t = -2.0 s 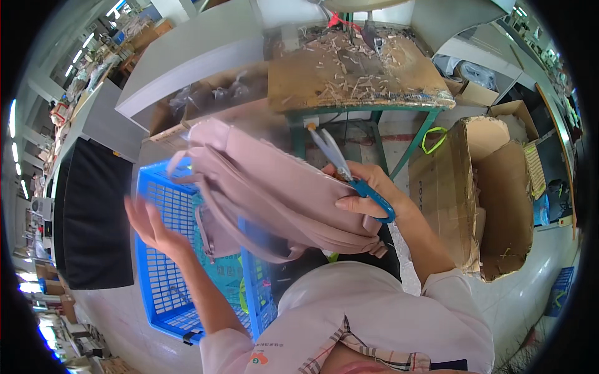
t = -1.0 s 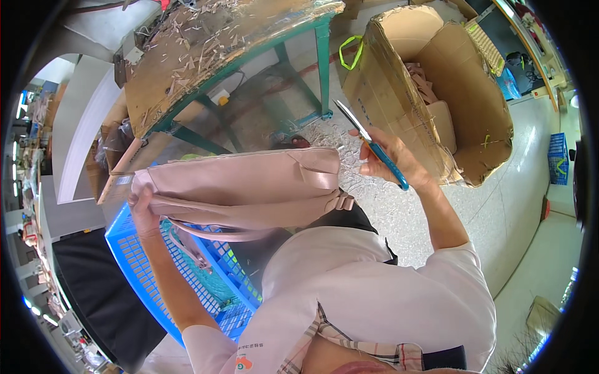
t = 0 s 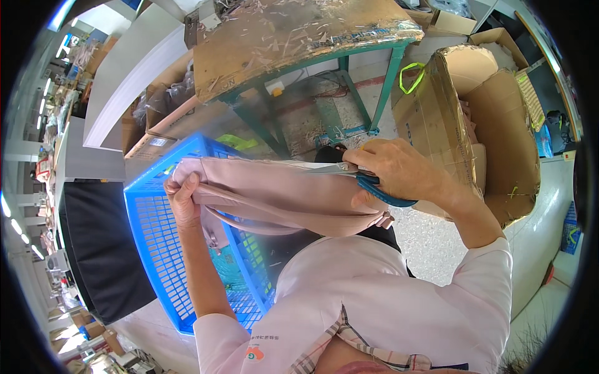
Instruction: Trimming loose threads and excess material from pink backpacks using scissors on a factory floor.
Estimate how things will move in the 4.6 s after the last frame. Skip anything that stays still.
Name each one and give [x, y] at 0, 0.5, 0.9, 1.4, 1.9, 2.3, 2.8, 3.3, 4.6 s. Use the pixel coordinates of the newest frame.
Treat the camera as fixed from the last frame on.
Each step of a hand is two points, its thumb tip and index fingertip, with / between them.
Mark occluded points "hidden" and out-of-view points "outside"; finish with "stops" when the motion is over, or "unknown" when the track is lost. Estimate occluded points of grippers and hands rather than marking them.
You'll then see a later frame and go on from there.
pink backpack: [279, 194] [276, 196] [276, 198] [274, 199] [274, 203] [275, 205] [277, 206] [278, 207] [266, 172]
scissors with blue and yellow handles: [358, 173] [352, 172] [340, 171] [327, 169] [322, 172] [326, 175] [325, 178] [322, 178] [340, 173]
left hand: [196, 178]/[191, 167] [196, 182]/[191, 174] [196, 186]/[192, 179] [199, 192]/[194, 185] [207, 196]/[202, 184] [209, 198]/[203, 183] [216, 199]/[213, 188] [222, 198]/[217, 184] [198, 158]/[194, 148]
right hand: [354, 204]/[356, 163] [352, 203]/[355, 164] [335, 199]/[344, 164] [322, 198]/[330, 160] [315, 200]/[322, 159] [325, 200]/[331, 165] [322, 204]/[324, 169] [327, 187]/[320, 167] [325, 215]/[330, 150]

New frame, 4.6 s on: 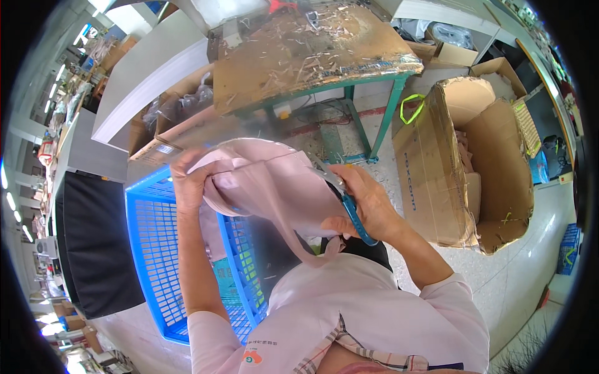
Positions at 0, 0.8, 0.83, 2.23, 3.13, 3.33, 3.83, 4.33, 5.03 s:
pink backpack: [271, 185] [268, 188] [268, 188] [274, 189] [274, 188] [274, 188] [270, 187] [270, 147] [276, 102]
scissors with blue and yellow handles: [341, 189] [330, 193] [330, 193] [335, 168] [344, 186] [338, 186] [333, 186] [352, 154] [349, 98]
left hand: [210, 164]/[208, 154] [211, 171]/[208, 161] [210, 171]/[208, 162] [209, 177]/[206, 160] [212, 171]/[208, 158] [211, 171]/[208, 159] [210, 170]/[206, 159] [205, 107]/[203, 104] [225, 42]/[223, 42]
right hand: [324, 226]/[333, 168] [314, 212]/[326, 177] [313, 212]/[327, 177] [320, 195]/[337, 157] [326, 214]/[335, 164] [319, 214]/[332, 168] [316, 206]/[330, 170] [328, 166]/[331, 147] [326, 103]/[324, 99]

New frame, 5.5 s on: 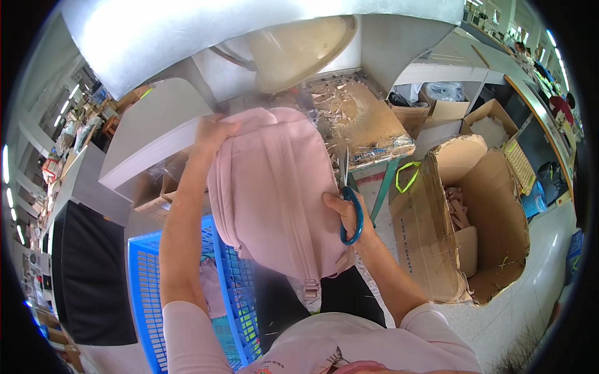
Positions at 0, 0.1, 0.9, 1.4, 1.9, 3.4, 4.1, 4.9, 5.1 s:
pink backpack: [279, 192] [279, 197] [311, 240] [230, 245] [267, 285] [247, 299] stops
scissors with blue and yellow handles: [346, 190] [350, 199] [370, 253] [365, 257] [358, 245] [320, 295] [314, 293] [307, 296] [304, 297]
left hand: [238, 123]/[234, 122] [240, 132]/[235, 128] [277, 249]/[290, 239] [183, 248]/[180, 228] [224, 276]/[226, 265] [188, 294]/[194, 275] [188, 297]/[191, 276] [190, 298]/[194, 281] [191, 299]/[189, 283]
right hand: [326, 198]/[325, 193] [329, 208]/[328, 200] [350, 279]/[344, 252] [346, 266]/[347, 247] [342, 272]/[343, 233] [312, 321]/[315, 286] [308, 323]/[310, 286] [300, 319]/[306, 293] [299, 320]/[306, 296]

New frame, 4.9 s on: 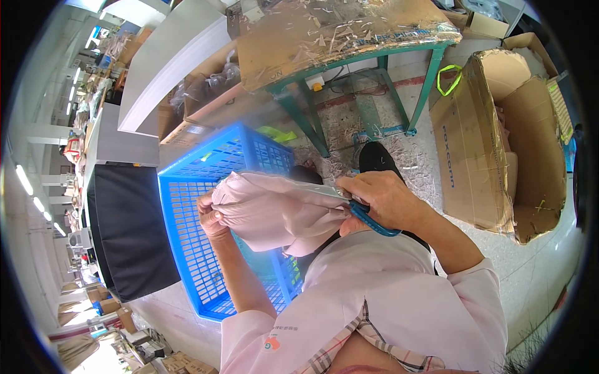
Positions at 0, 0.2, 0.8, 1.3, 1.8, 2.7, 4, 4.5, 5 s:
pink backpack: [276, 211] [277, 212] [279, 212] [283, 213] [290, 213] [293, 213] [281, 212] stops
scissors with blue and yellow handles: [349, 198] [346, 200] [344, 193] [349, 187] [354, 184] [357, 184] [370, 197] [361, 199] [357, 194]
left hand: [217, 216]/[220, 196] [218, 218]/[215, 200] [223, 220]/[227, 200] [228, 222]/[230, 199] [236, 222]/[234, 199] [241, 222]/[241, 200] [216, 218]/[214, 196] stops
right hand: [341, 229]/[349, 194] [340, 229]/[349, 198] [342, 214]/[343, 185] [348, 219]/[346, 177] [349, 210]/[349, 175] [353, 219]/[353, 176] [362, 230]/[364, 185] [351, 228]/[356, 187] [359, 203]/[353, 182]

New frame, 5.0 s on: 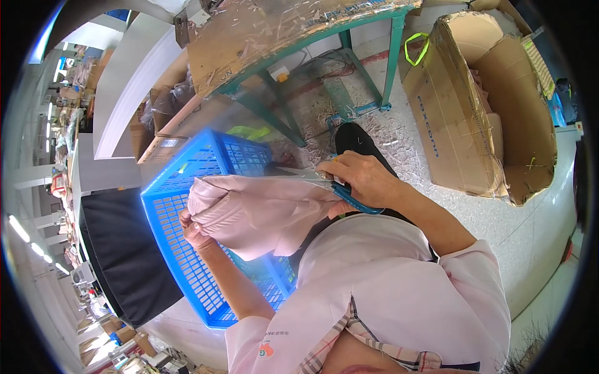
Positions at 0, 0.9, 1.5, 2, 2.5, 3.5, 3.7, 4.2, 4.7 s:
pink backpack: [257, 213] [257, 212] [255, 212] [257, 211] [259, 210] [259, 211] [261, 211] [259, 208] [264, 202]
scissors with blue and yellow handles: [332, 181] [325, 181] [320, 181] [321, 179] [320, 179] [318, 181] [324, 179] [354, 166] [360, 161]
right hand: [336, 191]/[326, 170] [327, 187]/[318, 170] [319, 198]/[312, 168] [317, 212]/[314, 174] [322, 214]/[312, 168] [318, 216]/[312, 174] [319, 209]/[314, 173] [342, 190]/[337, 161] [351, 195]/[344, 145]

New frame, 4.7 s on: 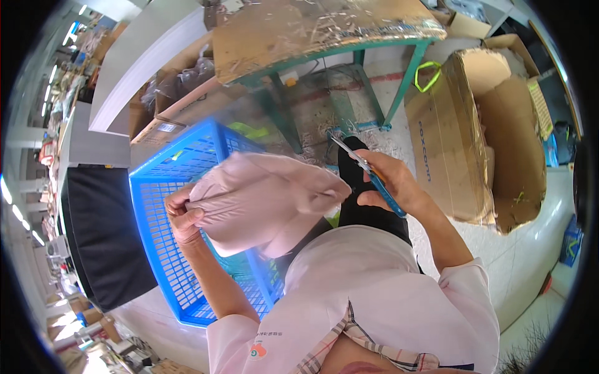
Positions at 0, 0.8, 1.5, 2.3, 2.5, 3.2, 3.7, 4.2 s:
pink backpack: [264, 201] [275, 209] [273, 211] [273, 213] [274, 212] [277, 214] [281, 217] [282, 217]
scissors with blue and yellow handles: [370, 172] [355, 171] [350, 172] [345, 175] [344, 172] [335, 174] [348, 176] [350, 178]
left hand: [200, 217]/[196, 193] [233, 220]/[230, 200] [236, 225]/[232, 200] [237, 224]/[232, 202] [238, 224]/[233, 202] [241, 225]/[238, 203] [246, 224]/[244, 204] [250, 224]/[248, 202]
right hand: [356, 204]/[356, 154] [351, 212]/[342, 156] [351, 209]/[340, 162] [344, 209]/[342, 167] [346, 208]/[343, 166] [338, 210]/[333, 162] [353, 201]/[348, 162] [353, 206]/[352, 166]

